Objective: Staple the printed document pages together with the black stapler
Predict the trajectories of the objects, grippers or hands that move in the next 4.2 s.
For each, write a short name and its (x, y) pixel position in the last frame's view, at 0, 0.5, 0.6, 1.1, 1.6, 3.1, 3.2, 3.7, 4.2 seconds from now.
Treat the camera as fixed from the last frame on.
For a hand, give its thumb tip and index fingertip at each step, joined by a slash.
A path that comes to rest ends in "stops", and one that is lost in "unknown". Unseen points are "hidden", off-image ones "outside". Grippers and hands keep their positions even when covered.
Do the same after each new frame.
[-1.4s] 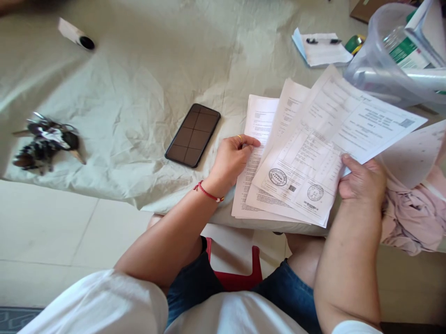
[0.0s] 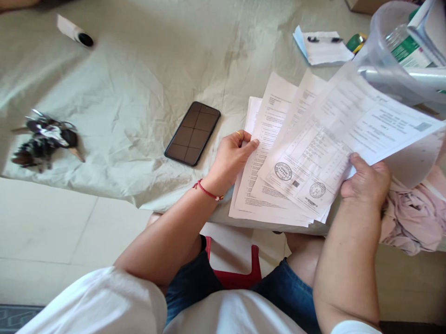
stack of printed document pages: (324, 148) (331, 144) (331, 144) (330, 144) (329, 145) (315, 149) (314, 149) stops
right hand: (349, 156)/(357, 150) (362, 157)/(376, 153) (361, 156)/(375, 152) (362, 157)/(377, 148) (359, 156)/(374, 147) (342, 152)/(347, 148) (342, 151)/(346, 147) (344, 149)/(347, 142) (341, 148)/(343, 145)

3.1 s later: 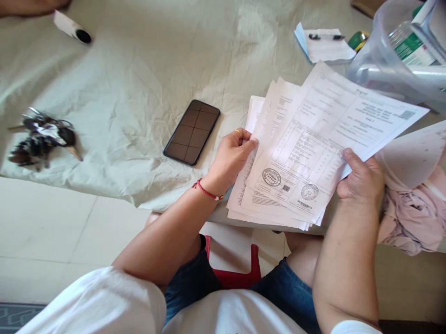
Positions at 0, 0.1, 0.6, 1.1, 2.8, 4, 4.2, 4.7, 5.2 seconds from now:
stack of printed document pages: (316, 148) (314, 148) (314, 149) (311, 149) (301, 148) (293, 152) (287, 151) (280, 153) (279, 151)
left hand: (257, 141)/(251, 144) (257, 140)/(251, 144) (258, 134)/(251, 145) (259, 140)/(252, 144) (260, 135)/(248, 148) (259, 124)/(251, 145) (258, 115)/(255, 139) (256, 138)/(255, 141) (253, 136)/(252, 138)
right hand: (342, 151)/(347, 148) (342, 150)/(347, 146) (345, 148)/(348, 142) (342, 148)/(344, 144) (340, 149)/(346, 144) (331, 145)/(329, 156) (325, 145)/(324, 157) (310, 150)/(320, 147) (310, 153)/(324, 143)

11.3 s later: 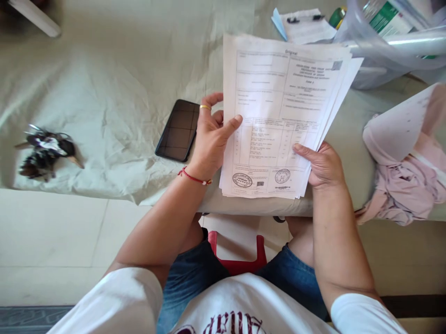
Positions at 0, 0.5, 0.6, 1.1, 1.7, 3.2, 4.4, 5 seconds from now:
stack of printed document pages: (279, 119) (358, 58) (352, 67) (337, 99) (343, 96) (332, 92) (292, 133) (294, 133)
left hand: (243, 116)/(230, 98) (272, 129)/(269, 115) (268, 127)/(266, 112) (269, 163)/(270, 141) (272, 167)/(268, 143) (276, 162)/(272, 141) (264, 128)/(270, 139) (257, 129)/(263, 145)
right hand: (292, 146)/(292, 134) (354, 136)/(355, 106) (352, 144)/(360, 109) (334, 148)/(325, 121) (322, 164)/(322, 135) (334, 139)/(315, 125) (304, 148)/(303, 147) (303, 146)/(302, 147)

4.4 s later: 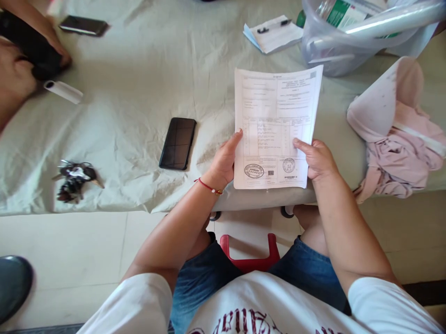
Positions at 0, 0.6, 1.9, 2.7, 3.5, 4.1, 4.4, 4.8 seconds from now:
stack of printed document pages: (275, 128) (278, 127) (269, 142) (295, 123) (300, 120) (292, 118) (289, 116) (290, 119)
left hand: (246, 128)/(256, 137) (241, 130)/(251, 143) (237, 133)/(238, 144) (250, 151)/(252, 156) (248, 159)/(248, 166) (242, 159)/(243, 165) (239, 159)/(242, 167) (243, 163)/(239, 166)
right hand: (289, 139)/(290, 140) (290, 138)/(291, 139) (297, 140)/(295, 146) (320, 134)/(319, 137) (324, 134)/(322, 139) (317, 131)/(315, 138) stops

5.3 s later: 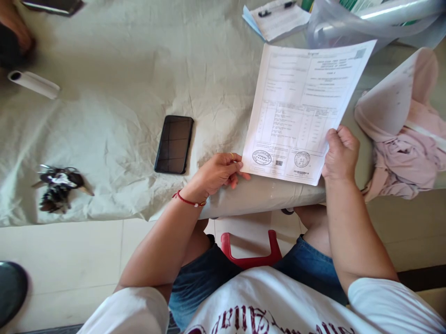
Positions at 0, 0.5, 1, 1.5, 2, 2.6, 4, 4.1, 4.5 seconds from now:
stack of printed document pages: (302, 113) (305, 110) (324, 79) (318, 80) (327, 86) (305, 93) (302, 100) (291, 109) (271, 132)
left hand: (247, 165)/(243, 168) (244, 168)/(245, 171) (237, 163)/(245, 165) (247, 154)/(242, 164) (242, 157)/(238, 171) (248, 165)/(233, 172) (253, 151)/(243, 168) (248, 144)/(240, 162) (233, 129)/(247, 142)
right hand: (327, 126)/(324, 134) (330, 127)/(327, 133) (354, 121)/(346, 128) (353, 121)/(344, 116) (337, 129)/(339, 105) (327, 135)/(318, 125) (313, 145)/(308, 133) (310, 147)/(304, 135) (302, 158)/(295, 149)

